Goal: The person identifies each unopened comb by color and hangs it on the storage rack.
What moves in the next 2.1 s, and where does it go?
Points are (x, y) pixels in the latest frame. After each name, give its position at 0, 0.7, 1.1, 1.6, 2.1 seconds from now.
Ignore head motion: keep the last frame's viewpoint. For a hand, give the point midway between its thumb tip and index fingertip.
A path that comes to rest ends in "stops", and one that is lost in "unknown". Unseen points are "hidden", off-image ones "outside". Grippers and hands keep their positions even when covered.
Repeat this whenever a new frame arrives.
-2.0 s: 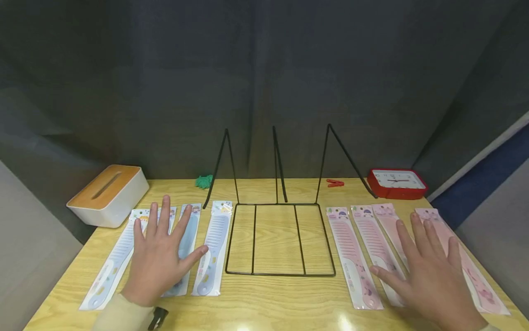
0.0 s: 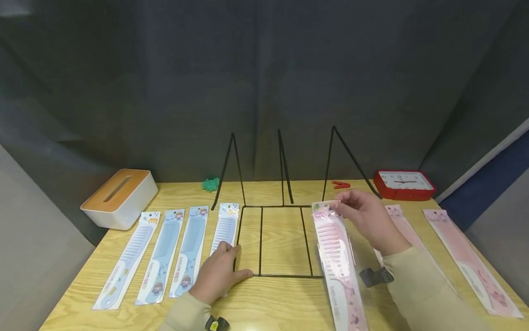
pink wide-tooth comb in packet: (339, 267) (294, 259) (291, 253) (281, 201) (274, 167)
right hand: (338, 202) (311, 203) (307, 199) (299, 160) (294, 136)

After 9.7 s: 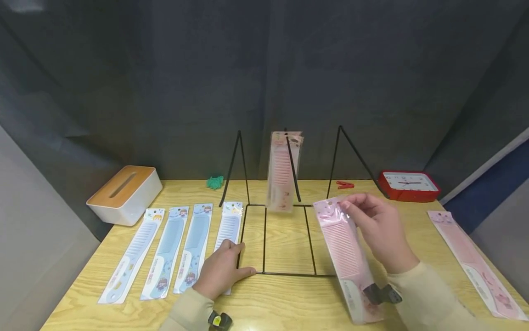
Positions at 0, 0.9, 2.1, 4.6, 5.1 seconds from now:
pink fine-tooth comb in packet: (347, 260) (305, 258) (285, 179) (283, 174) (283, 174)
pink fine-tooth comb in packet: (471, 263) (471, 263) (471, 263) (441, 250) (434, 258)
right hand: (348, 201) (321, 201) (307, 148) (439, 216) (416, 202)

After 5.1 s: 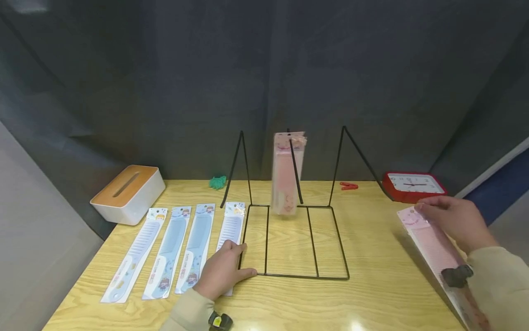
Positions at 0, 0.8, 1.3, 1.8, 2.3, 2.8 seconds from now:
pink fine-tooth comb in packet: (440, 262) (332, 273) (302, 264) (294, 237) (290, 195) (282, 180)
right hand: (422, 204) (344, 211) (321, 204) (316, 184) (307, 147) (307, 136)

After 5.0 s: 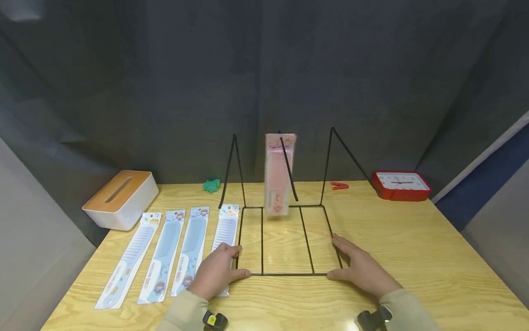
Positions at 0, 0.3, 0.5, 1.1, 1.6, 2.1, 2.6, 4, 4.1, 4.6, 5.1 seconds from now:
blue wide-tooth comb in packet: (226, 232) (226, 232) (226, 232) (226, 232) (226, 246) (226, 253) (223, 274) (232, 273) (234, 266) (241, 215) (239, 187)
left hand: (254, 257) (254, 257) (254, 253) (231, 209) (229, 211) (227, 213) (225, 210) (216, 207) (218, 205) (226, 172) (231, 148)

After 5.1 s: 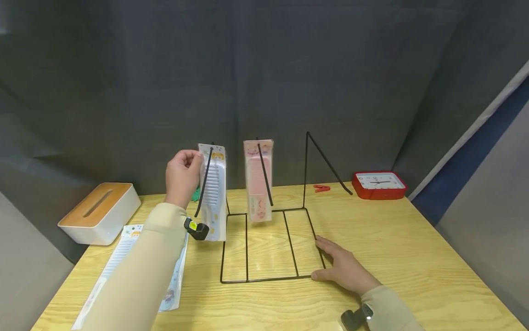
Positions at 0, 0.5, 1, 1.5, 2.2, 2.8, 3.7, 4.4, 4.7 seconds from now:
blue wide-tooth comb in packet: (213, 193) (223, 181) stops
blue fine-tooth comb in packet: (176, 269) (176, 269) (176, 269) (185, 258) (182, 265) (187, 254) (204, 243) (209, 245) (226, 230)
left hand: (210, 155) (197, 175) (190, 213) (198, 219) (195, 220) (198, 221) (205, 218) (206, 214) (209, 199)

